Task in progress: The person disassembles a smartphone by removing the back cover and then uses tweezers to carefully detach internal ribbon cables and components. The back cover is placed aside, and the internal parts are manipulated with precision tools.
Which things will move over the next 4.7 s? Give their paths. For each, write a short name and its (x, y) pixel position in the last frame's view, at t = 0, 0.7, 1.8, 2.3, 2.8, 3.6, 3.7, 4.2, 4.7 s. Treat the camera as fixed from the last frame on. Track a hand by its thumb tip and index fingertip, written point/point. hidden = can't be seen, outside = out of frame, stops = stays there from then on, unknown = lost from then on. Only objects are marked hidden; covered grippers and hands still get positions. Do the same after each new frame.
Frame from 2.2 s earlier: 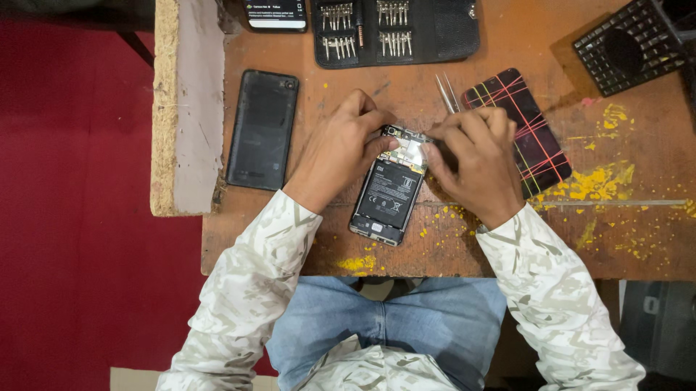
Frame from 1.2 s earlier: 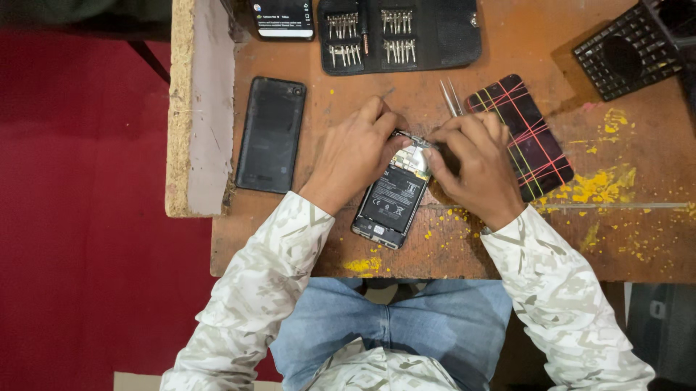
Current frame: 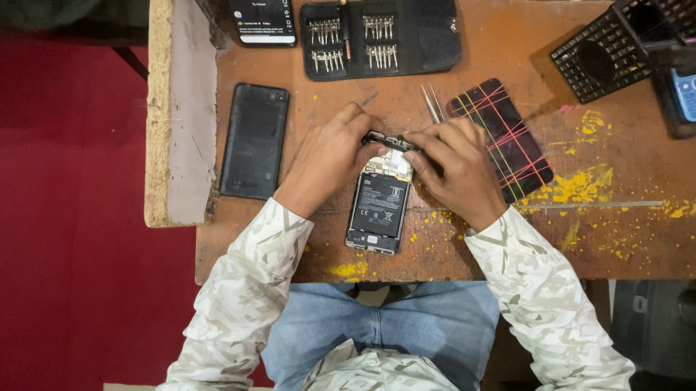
small black motherboard cover bracket: (391, 141) (368, 102) (338, 83) (255, 108) (252, 124) stops
metal tweezers: (437, 114) (437, 114) (441, 121) (436, 125) (407, 147) (289, 214) (294, 218) (298, 224) (305, 224)
left hand: (384, 148)/(375, 128) (357, 107)/(354, 96) (330, 110)/(333, 85) (258, 129)/(245, 110) (363, 207)/(381, 166) (317, 201)/(313, 185) (321, 202)/(317, 187) (324, 203)/(323, 193) (329, 206)/(326, 192)
right hand: (407, 157)/(409, 138) (422, 145)/(421, 139) (441, 133)/(449, 113) (443, 134)/(455, 133) (418, 165)/(429, 155) (377, 252)/(389, 208) (378, 249)/(391, 207) (378, 244)/(394, 199) (376, 251)/(387, 206)

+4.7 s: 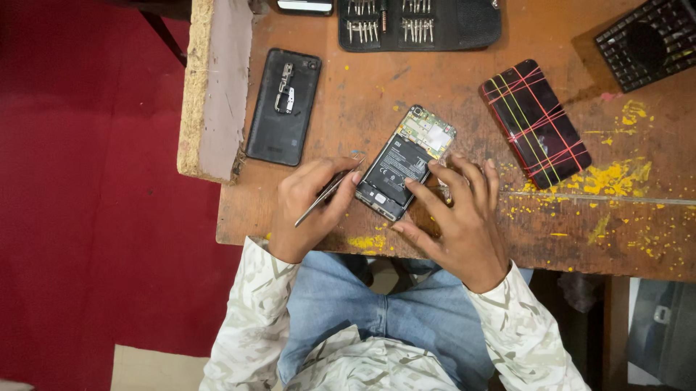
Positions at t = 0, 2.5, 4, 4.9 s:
opened smartphone with exposed battery: (405, 164) (402, 155) (400, 170) (400, 179)
metal tweezers: (328, 192) (329, 192) (348, 130) (353, 135)
left hand: (355, 176)/(352, 162) (360, 177)/(355, 158) (389, 125)/(376, 124) (391, 132)/(378, 127)
right hand: (396, 229)/(411, 183) (474, 313)/(488, 266) (431, 158)/(436, 122) (435, 161)/(435, 131)

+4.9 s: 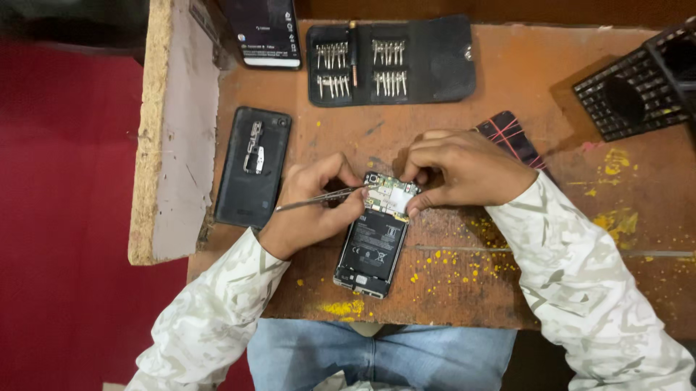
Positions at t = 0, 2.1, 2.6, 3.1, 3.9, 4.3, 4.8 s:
metal tweezers: (322, 198) (325, 200) (328, 200) (332, 207) (335, 207) (334, 205) (333, 200)

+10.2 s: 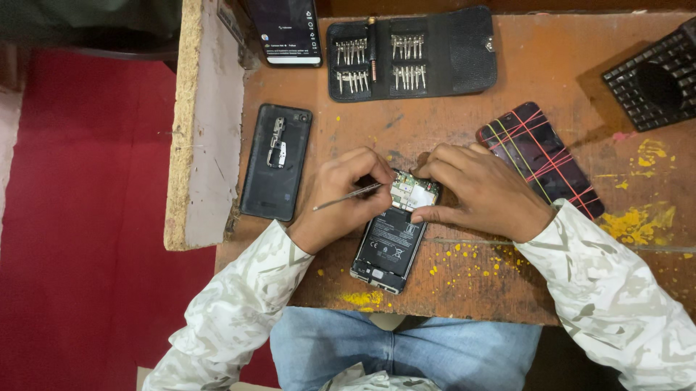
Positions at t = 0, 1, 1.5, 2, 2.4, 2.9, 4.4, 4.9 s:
metal tweezers: (351, 194) (356, 195) (368, 165) (391, 167) (381, 170) (368, 145) (367, 150) (367, 152)
left hand: (385, 190)/(381, 182) (388, 187)/(384, 175) (395, 181)/(384, 167) (401, 184)/(389, 176) (397, 179)/(387, 173) (393, 170)/(377, 164) (389, 169)/(382, 158) (391, 171)/(382, 160)

